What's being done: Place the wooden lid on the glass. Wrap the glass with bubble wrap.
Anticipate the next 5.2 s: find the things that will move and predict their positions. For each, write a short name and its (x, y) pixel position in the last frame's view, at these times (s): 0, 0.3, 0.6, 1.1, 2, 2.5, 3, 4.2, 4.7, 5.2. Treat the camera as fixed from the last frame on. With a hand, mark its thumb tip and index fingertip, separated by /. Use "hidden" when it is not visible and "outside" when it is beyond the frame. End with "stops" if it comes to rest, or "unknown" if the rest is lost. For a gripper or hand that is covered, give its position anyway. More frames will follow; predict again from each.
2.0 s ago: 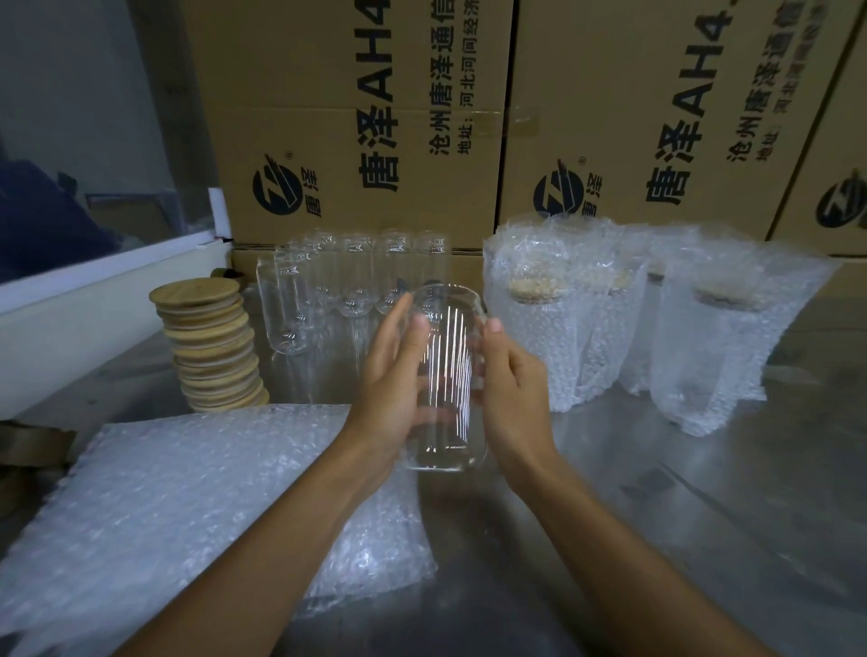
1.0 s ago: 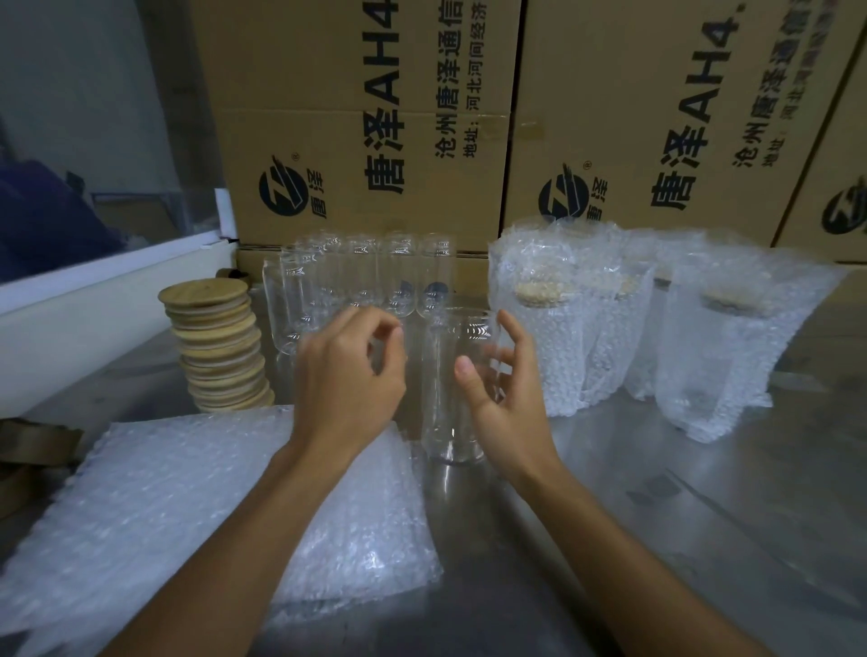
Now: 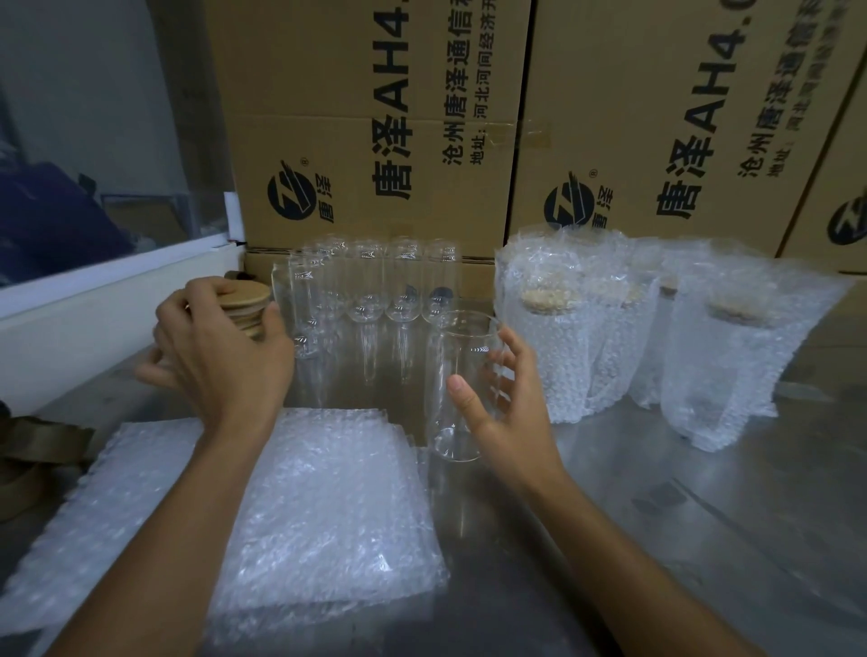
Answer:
clear glass tumbler: (461, 386) (460, 387) (460, 387) (458, 386) (438, 357) (424, 351) (424, 359) (478, 357) (511, 386) (526, 383)
round wooden lid: (230, 295) (307, 278) (427, 317) (490, 314) (480, 321) (493, 344) (495, 360) (509, 310) (517, 320) (534, 321)
left hand: (268, 304)/(223, 286) (339, 300)/(305, 273) (448, 349)/(424, 311) (496, 376)/(437, 293) (459, 391)/(434, 304) (429, 398)/(447, 306) (415, 411)/(459, 320) (478, 398)/(457, 300) (362, 406)/(340, 409) (346, 440)/(329, 449)
right hand: (448, 383)/(492, 321) (455, 374)/(502, 318) (458, 359)/(487, 305) (496, 329)/(491, 303) (480, 343)/(487, 310) (484, 357)/(497, 311) (494, 334)/(489, 378) (447, 380)/(471, 334) (473, 373)/(534, 329) (532, 336)/(575, 323)

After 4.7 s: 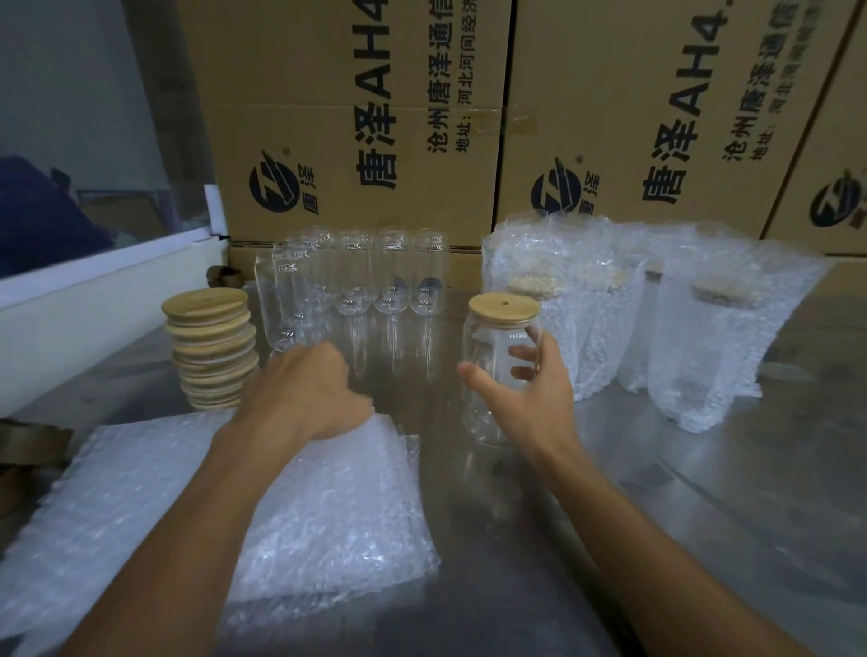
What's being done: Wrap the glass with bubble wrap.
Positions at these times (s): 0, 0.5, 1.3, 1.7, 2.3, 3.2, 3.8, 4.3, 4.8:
clear glass tumbler: (499, 374) (513, 370) (513, 370) (513, 370) (513, 370) (513, 370) (513, 369) (470, 372) (488, 346)
round wooden lid: (504, 307) (520, 308) (520, 308) (520, 308) (520, 308) (520, 308) (519, 305) (473, 297) (552, 308)
bubble wrap pouch: (332, 499) (330, 491) (340, 431) (407, 295) (409, 383) (427, 389) (378, 346) (349, 338) (356, 367)
left hand: (349, 398)/(326, 402) (334, 432)/(317, 442) (391, 347)/(385, 352) (430, 366)/(446, 345) (428, 388)/(423, 389) (414, 388)/(414, 377) (340, 333)/(342, 347) (382, 348)/(380, 359) (371, 382)/(379, 368)
right hand: (461, 362)/(521, 316) (518, 322)/(561, 308) (405, 379)/(407, 380) (429, 367)/(411, 373) (431, 403)/(428, 424) (427, 387)/(436, 404) (482, 347)/(541, 321) (435, 405)/(494, 350) (432, 380)/(465, 357)

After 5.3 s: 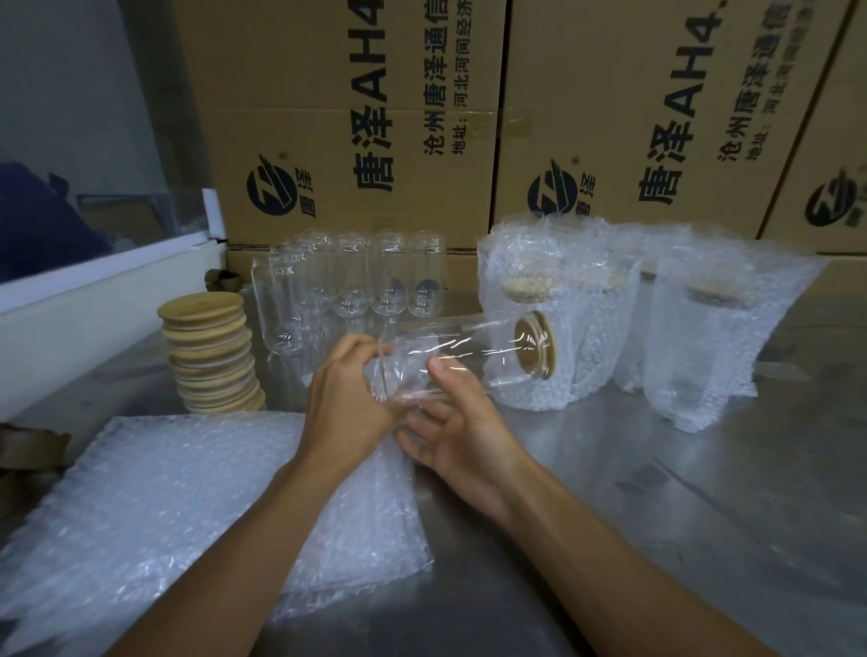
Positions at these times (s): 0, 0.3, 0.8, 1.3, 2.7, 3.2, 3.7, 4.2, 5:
clear glass tumbler: (461, 358) (466, 357) (433, 374) (428, 387) (434, 368) (415, 374) (423, 370) (411, 375) (440, 386)
round wooden lid: (536, 344) (548, 335) (474, 362) (465, 392) (451, 361) (423, 327) (418, 321) (410, 317) (444, 322)
bubble wrap pouch: (349, 366) (374, 372) (372, 379) (373, 373) (423, 363) (411, 362) (423, 358) (414, 355) (439, 375)
left hand: (426, 398)/(401, 351) (392, 393)/(398, 335) (403, 413)/(399, 335) (398, 416)/(409, 328) (410, 354)/(408, 342) (363, 293)/(359, 281) (456, 400)/(402, 321) (446, 379)/(395, 311) (427, 312)/(417, 314)
right hand: (411, 369)/(414, 361) (417, 375)/(451, 354) (397, 409)/(416, 371) (428, 412)/(422, 364) (431, 369)/(471, 346) (480, 362)/(458, 294) (465, 322)/(481, 302) (414, 441)/(434, 370) (424, 358)/(458, 308)

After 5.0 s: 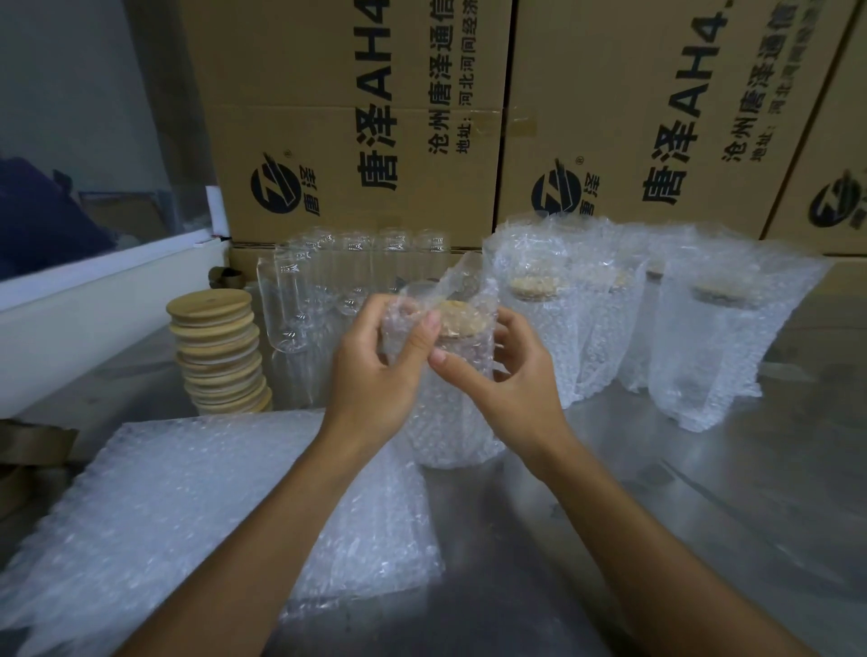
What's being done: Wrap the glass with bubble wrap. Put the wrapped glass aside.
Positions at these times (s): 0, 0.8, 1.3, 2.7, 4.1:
clear glass tumbler: (448, 383) (436, 379) (467, 377) (444, 383) (665, 368)
round wooden lid: (452, 320) (431, 312) (480, 316) (441, 318) (688, 301)
bubble wrap pouch: (447, 373) (436, 368) (465, 368) (444, 374) (669, 358)
left hand: (437, 310)/(425, 312) (469, 401)/(420, 338) (453, 366)/(432, 307) (478, 358)/(400, 274) (429, 358)/(419, 347)
right hand: (433, 356)/(466, 307) (465, 343)/(479, 343) (452, 356)/(469, 322) (416, 430)/(445, 349) (608, 390)/(681, 374)

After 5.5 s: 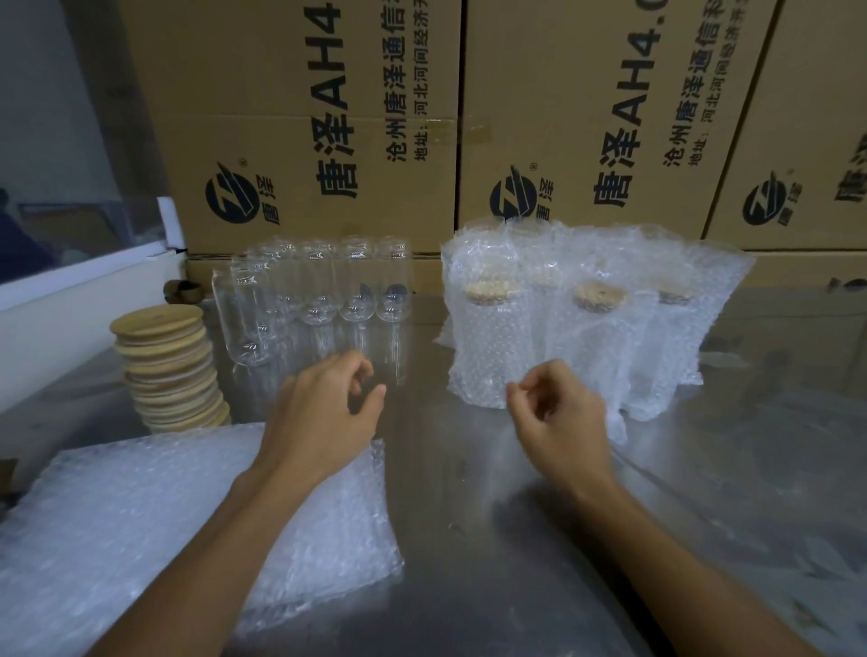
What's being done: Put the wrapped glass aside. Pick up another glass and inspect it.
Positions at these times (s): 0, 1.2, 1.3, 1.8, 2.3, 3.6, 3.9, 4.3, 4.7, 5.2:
clear glass tumbler: (393, 280) (388, 278) (387, 278) (382, 278) (377, 326) (363, 363) (363, 363) (371, 373) (365, 364) (372, 370)
left hand: (381, 382)/(369, 381) (363, 432)/(336, 443) (367, 430)/(330, 448) (364, 421)/(336, 423) (372, 382)/(346, 291) (383, 399)/(356, 319) (378, 399)/(355, 321) (391, 407)/(374, 328) (382, 398)/(353, 325) (375, 407)/(366, 322)
right hand: (512, 388)/(523, 396) (387, 272)/(389, 260) (389, 270)/(389, 262) (360, 292)/(374, 299) (389, 351)/(394, 376) (408, 365)/(395, 345) (368, 371)/(387, 345) (384, 343)/(399, 362) (384, 374)/(384, 347) (370, 366)/(394, 357)

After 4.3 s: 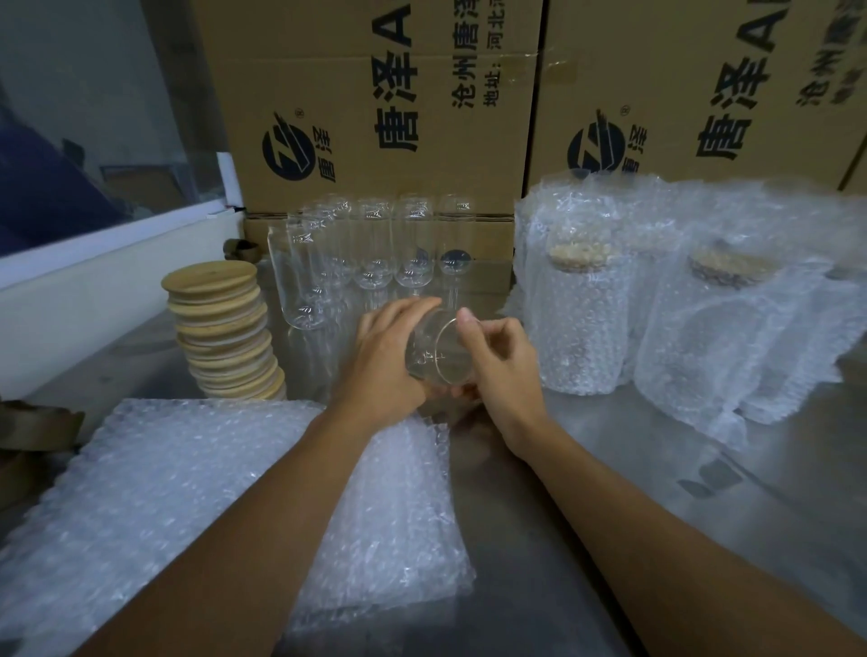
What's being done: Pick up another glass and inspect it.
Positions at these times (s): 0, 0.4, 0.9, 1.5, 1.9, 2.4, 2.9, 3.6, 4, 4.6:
clear glass tumbler: (439, 347) (430, 337) (439, 345) (431, 323) (424, 332) (421, 347) (431, 300) (432, 294) (424, 302) (426, 309)
left hand: (454, 385)/(439, 295) (444, 374)/(414, 290) (436, 383)/(429, 288) (460, 367)/(414, 276) (423, 295)/(393, 281) (395, 290)/(366, 263) (391, 269)/(394, 282) (410, 285)/(386, 288) (387, 274)/(400, 284) (375, 268)/(408, 300)
right hand: (453, 313)/(466, 335) (447, 347)/(448, 317) (435, 338)/(460, 329) (465, 312)/(456, 290) (399, 358)/(450, 278) (416, 354)/(436, 305) (473, 247)/(439, 287) (484, 236)/(467, 253) (474, 238)/(459, 251) (482, 237)/(458, 257)

